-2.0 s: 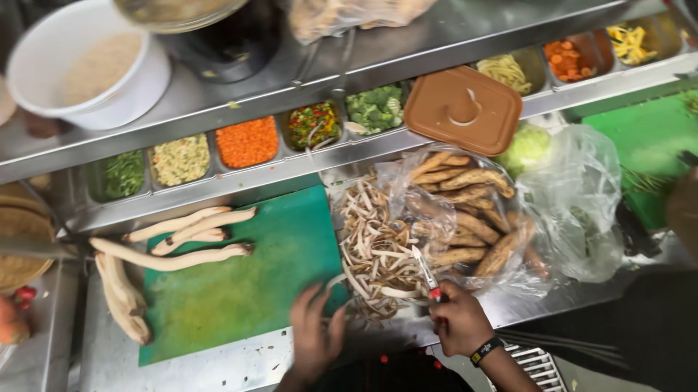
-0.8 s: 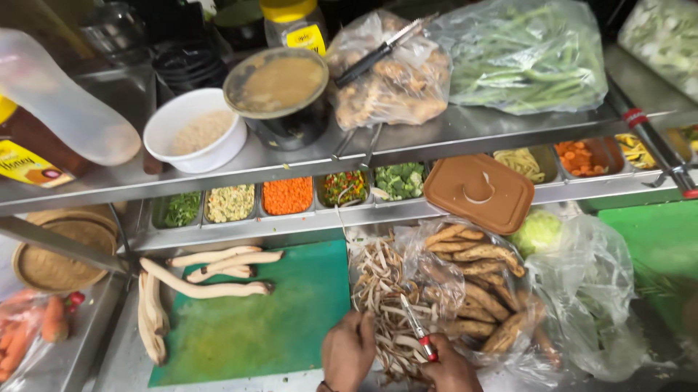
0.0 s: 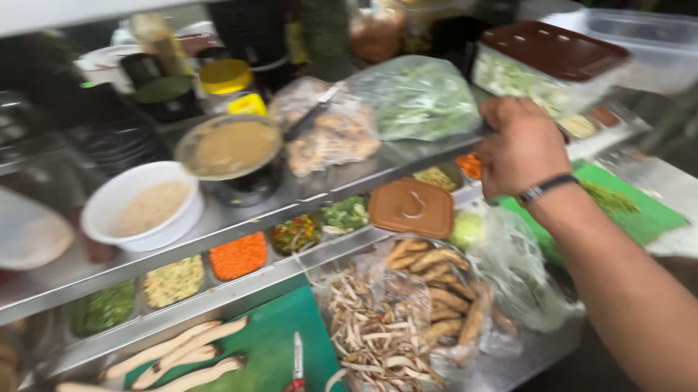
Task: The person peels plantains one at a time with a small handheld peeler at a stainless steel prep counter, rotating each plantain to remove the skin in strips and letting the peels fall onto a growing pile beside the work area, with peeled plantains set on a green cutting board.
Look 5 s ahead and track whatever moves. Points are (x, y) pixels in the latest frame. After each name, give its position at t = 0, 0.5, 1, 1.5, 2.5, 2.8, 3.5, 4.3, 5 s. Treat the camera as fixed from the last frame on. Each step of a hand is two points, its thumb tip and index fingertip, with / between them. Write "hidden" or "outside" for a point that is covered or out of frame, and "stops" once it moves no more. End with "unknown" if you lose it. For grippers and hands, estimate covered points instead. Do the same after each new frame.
red-handled peeler: (298, 376) (298, 376) (298, 376) outside outside outside outside outside outside
metal pincer tongs: hidden hidden hidden hidden outside outside outside (357, 271) hidden
clear bag of ginger: (325, 125) (325, 125) (294, 89) hidden hidden hidden hidden (327, 119) (327, 119)
black-handled peeler: (313, 111) (313, 111) (282, 92) hidden hidden hidden hidden (315, 104) (315, 104)
left hand: (329, 344)/(323, 339) (308, 352)/(306, 345) (287, 356)/(288, 348) outside outside outside outside outside/(275, 390) (286, 373)/(283, 369)
right hand: (485, 172)/(476, 144) (348, 199)/(335, 186) (354, 43)/(361, 36) (494, 357)/(465, 338) outside outside outside (390, 340)/(383, 341) (417, 154)/(410, 132)

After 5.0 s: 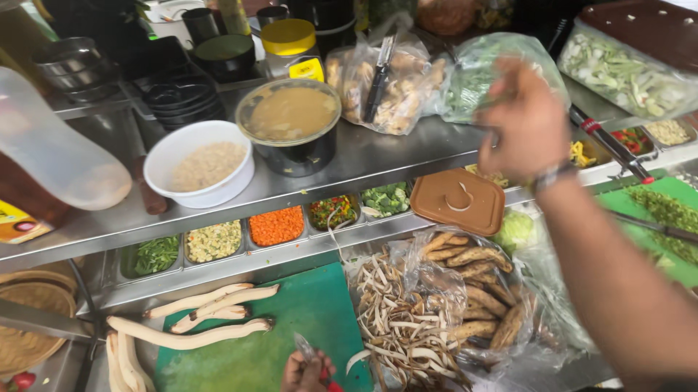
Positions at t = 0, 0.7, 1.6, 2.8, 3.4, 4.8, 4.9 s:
red-handled peeler: (316, 368) (520, 312) (530, 336) (520, 340) (572, 370) (446, 310) (432, 296)
pile of peel strips: (398, 321) (398, 321) (419, 317) (391, 315) stops
left hand: (316, 344)/(313, 340) (466, 288)/(461, 276) (413, 325)/(404, 305) (461, 313)/(463, 300) (464, 307)/(474, 296) (385, 290)/(419, 310) (377, 294)/(410, 313)
right hand: (483, 145)/(480, 121) (503, 337)/(501, 331) (514, 357)/(509, 350) (509, 348)/(515, 347) outside/(541, 383) (449, 342)/(442, 338) (443, 326)/(436, 321)

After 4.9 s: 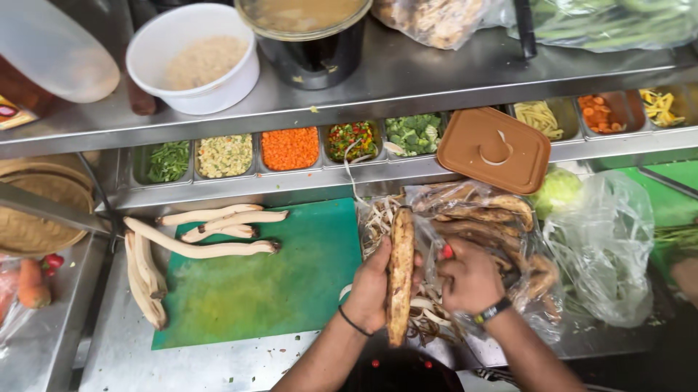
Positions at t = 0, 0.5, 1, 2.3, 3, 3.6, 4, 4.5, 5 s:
red-handled peeler: (444, 246) (415, 230) (414, 283) (379, 308) (388, 261) (400, 219) (385, 299) (383, 284) (399, 213)
long thick plantain: (400, 277) (384, 291) (359, 261) (361, 264) (364, 277) (367, 270) (352, 249) (363, 265) (369, 273)
left hand: (384, 235)/(416, 259) (372, 249)/(395, 267) (340, 233)/(361, 236) (347, 232)/(367, 241) (350, 239)/(372, 246) (355, 234)/(377, 241) (335, 222)/(356, 229) (352, 238)/(367, 247) (362, 237)/(381, 247)
right hand: (449, 277)/(442, 271) (436, 259)/(426, 250) (426, 310)/(416, 304) (393, 327)/(386, 318) (409, 291)/(405, 282) (415, 248)/(416, 240) (405, 326)/(395, 323) (409, 320)/(403, 308) (419, 249)/(418, 241)

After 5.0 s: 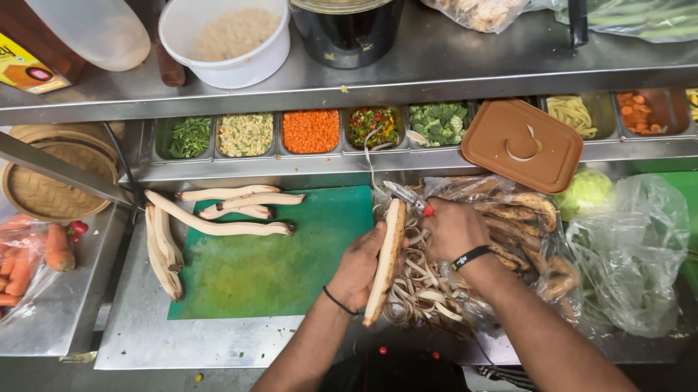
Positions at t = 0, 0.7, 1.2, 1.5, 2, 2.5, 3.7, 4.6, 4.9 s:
red-handled peeler: (418, 204) (412, 214) (387, 290) (411, 203) (398, 238) (367, 334) (416, 300) (527, 324) (557, 344)
long thick plantain: (385, 261) (379, 258) (361, 237) (377, 260) (368, 253) (367, 238) (251, 196) (272, 186) (272, 186)
left hand: (380, 225)/(398, 236) (373, 215)/(392, 227) (346, 207)/(367, 219) (371, 222)/(390, 231) (359, 217)/(381, 225) (351, 207)/(372, 212) (277, 195)/(272, 192) (492, 274)/(495, 256) (478, 276)/(470, 256)
right hand: (436, 241)/(435, 233) (432, 251)/(427, 241) (411, 324)/(401, 313) (427, 240)/(426, 230) (421, 275)/(415, 265) (386, 347)/(385, 335) (421, 343)/(411, 328) (511, 342)/(505, 331) (531, 354)/(530, 349)

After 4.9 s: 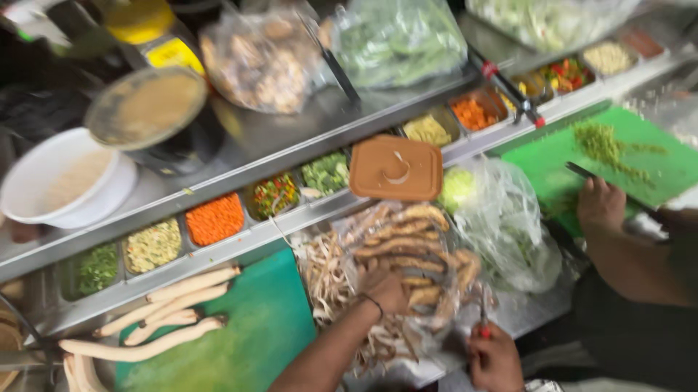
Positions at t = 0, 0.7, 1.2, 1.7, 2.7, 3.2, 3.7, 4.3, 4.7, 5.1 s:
red-handled peeler: (484, 324) (440, 304) (437, 309) (344, 267) outside (318, 282) (321, 294) (329, 282) (321, 347) (321, 283)
shorter plantain: hidden hidden (357, 290) (323, 326) (287, 313) (298, 328) (285, 313) (297, 317) (283, 314) (292, 318)
left hand: (406, 291)/(396, 275) (398, 276)/(399, 266) (346, 274)/(358, 264) (307, 297)/(326, 299) (269, 296)/(288, 293) (280, 302)/(302, 301) (266, 297)/(285, 293) (276, 295)/(301, 296) (264, 299)/(289, 297) (270, 295)/(293, 295)
right hand: (470, 344)/(465, 340) (430, 328)/(423, 322) (440, 340)/(428, 328) (368, 293)/(358, 284) (348, 390)/(352, 381) (334, 303)/(334, 295) (354, 314)/(345, 310) (347, 287)/(348, 287) (336, 350)/(335, 346) (347, 301)/(337, 292)

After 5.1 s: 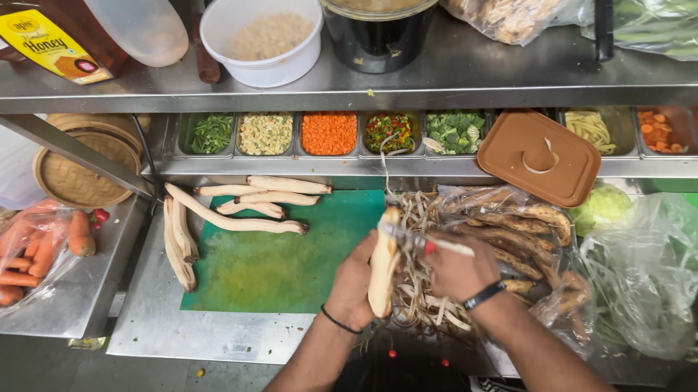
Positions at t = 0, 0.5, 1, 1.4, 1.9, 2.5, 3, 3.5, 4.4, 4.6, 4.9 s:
red-handled peeler: (418, 242) (398, 340) (440, 350) (496, 320) (419, 235) (435, 350) (424, 245) (413, 297) (382, 344) (412, 297) (430, 235)
shorter plantain: (384, 262) (395, 297) (384, 288) (374, 244) (388, 290) (371, 254) (393, 294) (372, 259) (374, 261) (377, 256) (396, 279)
left hand: (372, 232)/(393, 242) (362, 234)/(381, 235) (369, 246)/(394, 257) (340, 223)/(361, 219) (381, 240)/(399, 256) (352, 231)/(371, 234) (389, 243)/(408, 262) (356, 225)/(380, 232) (363, 227)/(383, 238) (365, 216)/(387, 222) (391, 234)/(412, 249)
right hand: (439, 271)/(432, 258) (405, 343)/(398, 332) (453, 351)/(448, 354) (476, 339)/(481, 341) (438, 264)/(437, 258) (455, 364)/(443, 367) (439, 273)/(437, 266) (424, 328)/(413, 318) (398, 346)/(399, 339) (428, 332)/(420, 323) (444, 273)/(443, 261)

